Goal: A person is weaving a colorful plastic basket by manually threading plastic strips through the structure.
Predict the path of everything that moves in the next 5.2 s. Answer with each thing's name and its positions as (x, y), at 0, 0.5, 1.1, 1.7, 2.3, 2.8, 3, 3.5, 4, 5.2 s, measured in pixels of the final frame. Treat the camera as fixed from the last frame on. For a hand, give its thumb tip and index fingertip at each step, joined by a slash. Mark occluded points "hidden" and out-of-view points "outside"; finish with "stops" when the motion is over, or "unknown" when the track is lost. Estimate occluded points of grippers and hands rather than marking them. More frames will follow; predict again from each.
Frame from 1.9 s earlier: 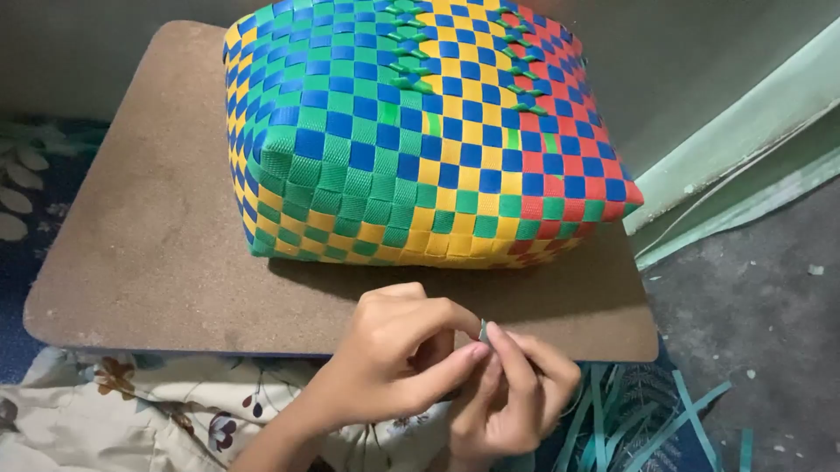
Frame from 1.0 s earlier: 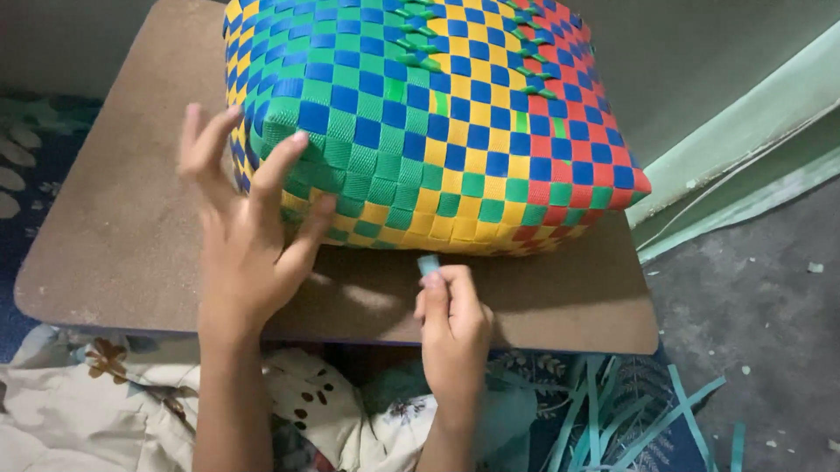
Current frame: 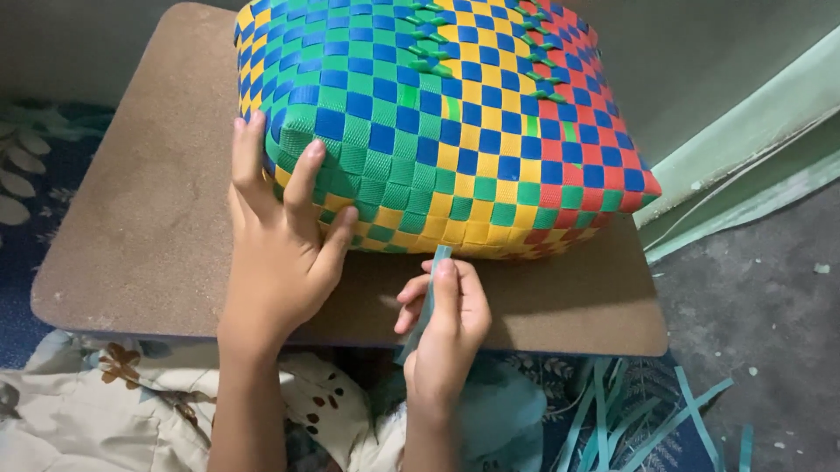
multicolored woven plastic basket: (437, 125) (437, 122) (437, 122) (437, 119) (436, 116) (439, 112) (440, 113) (437, 119) (433, 116) (433, 101)
light blue plastic strip: (427, 304) (439, 299) (437, 264) (450, 252) (436, 312) (438, 314) (443, 312) (438, 313) (452, 309) (443, 303)
left hand: (350, 208)/(319, 142) (349, 206)/(319, 141) (348, 206)/(319, 142) (368, 208)/(335, 139) (365, 208)/(334, 146) (370, 215)/(339, 147) (368, 214)/(339, 146) (367, 214)/(338, 146) (365, 215)/(334, 149) (372, 222)/(352, 153)
right hand: (450, 265)/(427, 263) (458, 263)/(436, 260) (443, 267)/(425, 271) (455, 256)/(439, 261) (442, 272)/(423, 286) (448, 269)/(428, 285) (450, 275)/(436, 290) (458, 269)/(435, 277) (460, 290)/(438, 305) (464, 251)/(450, 264)

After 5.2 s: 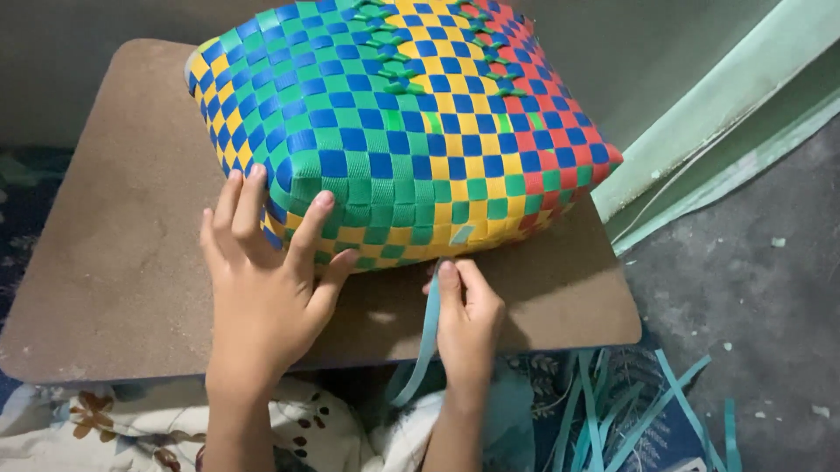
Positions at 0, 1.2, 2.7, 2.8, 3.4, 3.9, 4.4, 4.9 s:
light blue plastic strip: (432, 319) (433, 283) (434, 297) (434, 297) (436, 291) (433, 297) stops
right hand: (446, 267)/(434, 279) (518, 259)/(554, 232) (464, 266)/(460, 247) (461, 265)/(460, 244) (460, 264)/(462, 235) (481, 260)/(486, 242) (461, 277)/(469, 255) (467, 267)/(467, 241)

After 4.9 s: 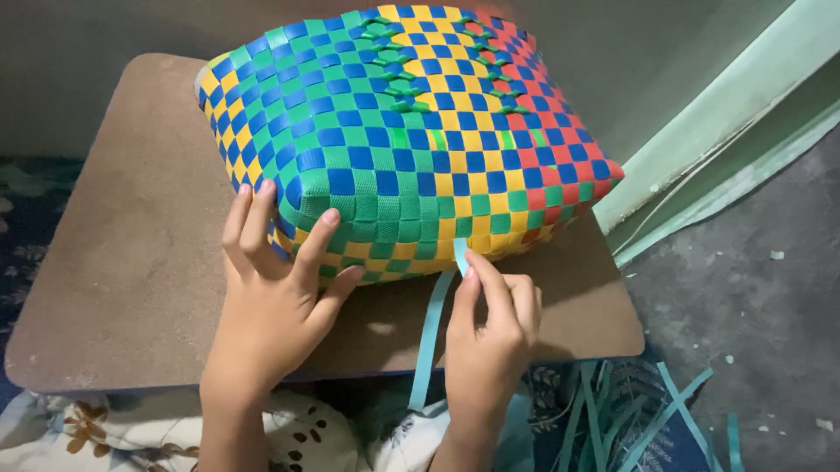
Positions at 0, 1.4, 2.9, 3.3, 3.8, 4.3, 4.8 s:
right hand: (467, 281)/(468, 256) (457, 262)/(467, 246) (452, 274)/(458, 254) (472, 289)/(468, 263) (457, 286)/(461, 253) (461, 287)/(463, 267) (464, 266)/(470, 246)

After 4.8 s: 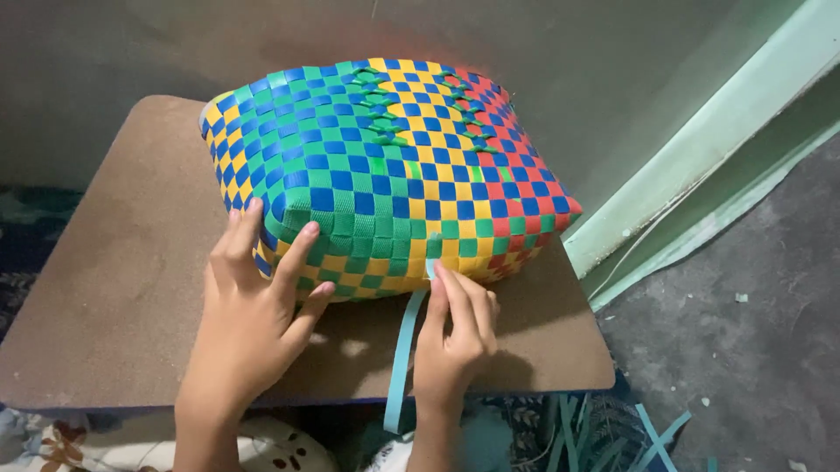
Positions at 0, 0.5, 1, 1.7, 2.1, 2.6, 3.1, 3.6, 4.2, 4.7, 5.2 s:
right hand: (433, 283)/(438, 265) (431, 301)/(451, 277) (429, 302)/(435, 271) (444, 307)/(454, 274) (421, 296)/(438, 258) (416, 299)/(423, 263) (416, 293)/(421, 257) (438, 292)/(460, 250) (429, 241)/(441, 199) (432, 238)/(449, 199) (425, 238)/(445, 209)

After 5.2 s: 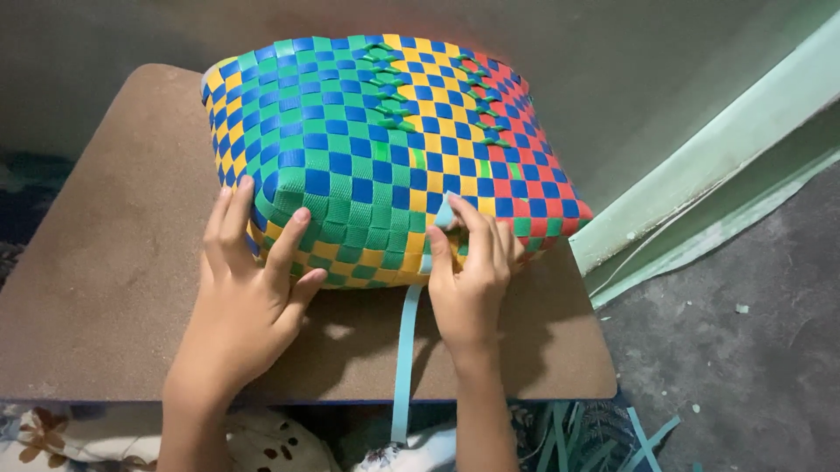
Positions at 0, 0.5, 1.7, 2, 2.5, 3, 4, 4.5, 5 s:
light blue plastic strip: (407, 330) (406, 329) (405, 334) (406, 334) (407, 335) (406, 333) (401, 342) (406, 343) (385, 376)
right hand: (428, 228)/(451, 198) (428, 232)/(436, 213) (435, 241)/(438, 226) (438, 235)/(434, 219) (435, 233)/(432, 206) (440, 258)/(440, 232) (423, 263)/(431, 230) (402, 338)/(426, 359) outside/(358, 454)

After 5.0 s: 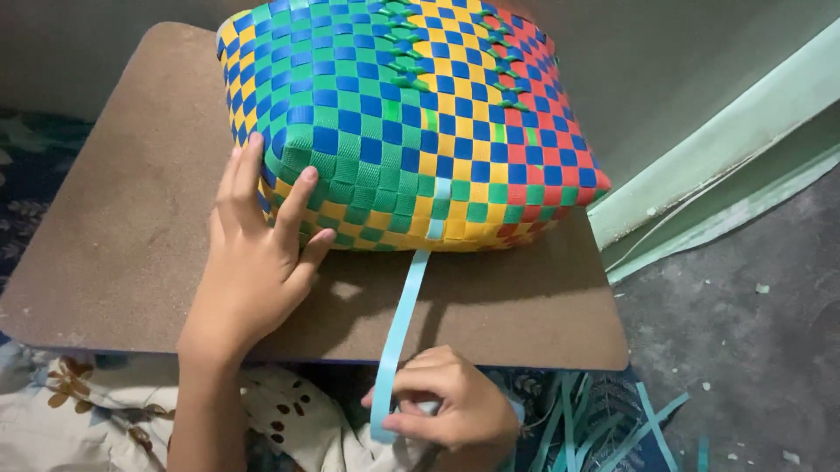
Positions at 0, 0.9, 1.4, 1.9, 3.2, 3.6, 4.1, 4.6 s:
light blue plastic strip: (396, 334) (487, 292) (507, 287) (507, 308) (395, 328) (421, 313) (428, 314) (431, 323)
left hand: (329, 231)/(313, 167) (358, 284)/(344, 188) (416, 337)/(431, 276) (418, 347)/(448, 294) (406, 349)/(406, 333) (425, 340)/(435, 320) (429, 337)/(440, 329) (444, 348)/(453, 337)
right hand: (387, 428)/(368, 406) (500, 325)/(462, 308) (527, 304)/(492, 297) (562, 360)/(545, 274) (399, 426)/(417, 351) (391, 429)/(442, 330) (361, 439)/(380, 393) (370, 423)/(350, 385)

